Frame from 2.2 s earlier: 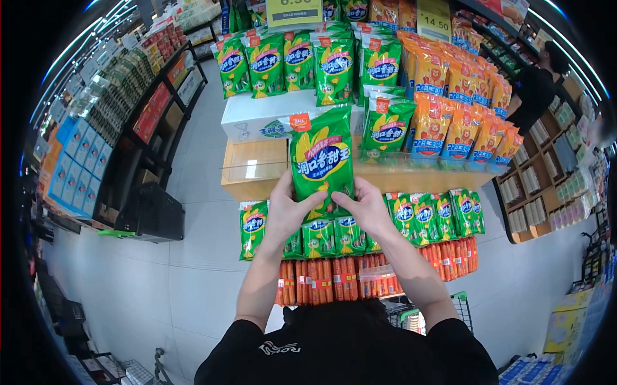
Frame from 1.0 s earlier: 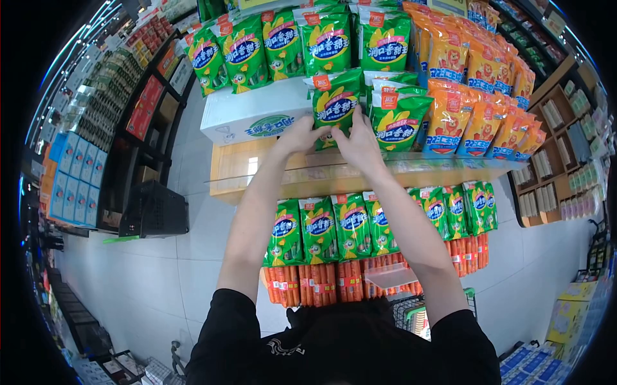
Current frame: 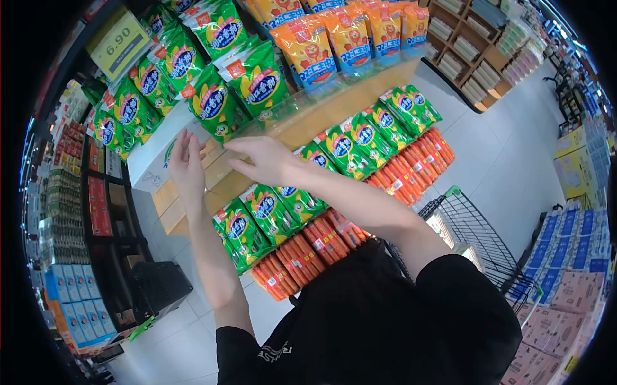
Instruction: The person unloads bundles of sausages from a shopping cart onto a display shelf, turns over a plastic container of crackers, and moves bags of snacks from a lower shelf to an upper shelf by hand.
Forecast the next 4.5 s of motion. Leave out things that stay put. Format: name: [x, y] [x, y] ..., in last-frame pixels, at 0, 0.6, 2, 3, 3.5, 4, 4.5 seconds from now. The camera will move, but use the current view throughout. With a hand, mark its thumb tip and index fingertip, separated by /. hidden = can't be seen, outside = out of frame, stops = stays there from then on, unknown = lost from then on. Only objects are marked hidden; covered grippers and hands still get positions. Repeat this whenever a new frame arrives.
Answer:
green corn sausage snack bag: [405, 109] [405, 109] [405, 106] [408, 179] [292, 261] [274, 277] [277, 261]
left hand: [193, 138]/[187, 132] [303, 232]/[301, 220] [401, 120]/[390, 125] [381, 190]/[359, 166] [278, 268]/[275, 250] [268, 291]/[271, 271] [258, 271]/[271, 251]
right hand: [234, 165]/[230, 143] [344, 222]/[340, 212] [409, 124]/[415, 105] [405, 180]/[382, 205] [335, 272]/[320, 265] [297, 303]/[288, 286] [302, 297]/[291, 272]

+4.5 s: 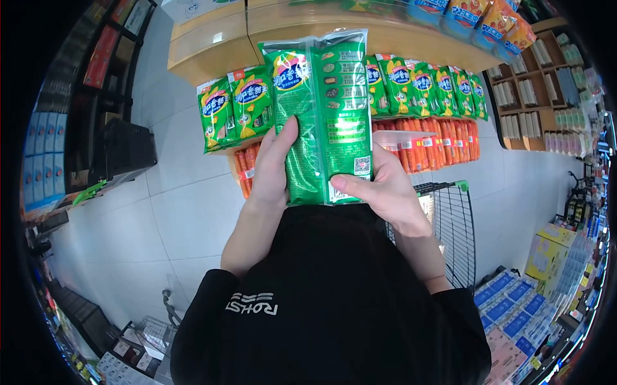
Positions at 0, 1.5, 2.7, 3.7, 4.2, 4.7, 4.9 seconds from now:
green corn sausage snack bag: [321, 119] [392, 120] [375, 100] outside outside stops
left hand: [287, 119]/[312, 107] [346, 138]/[343, 112] [357, 146]/[333, 98] outside outside outside outside
right hand: [335, 178]/[330, 141] [376, 182]/[369, 139] [373, 138]/[374, 109] outside outside outside outside

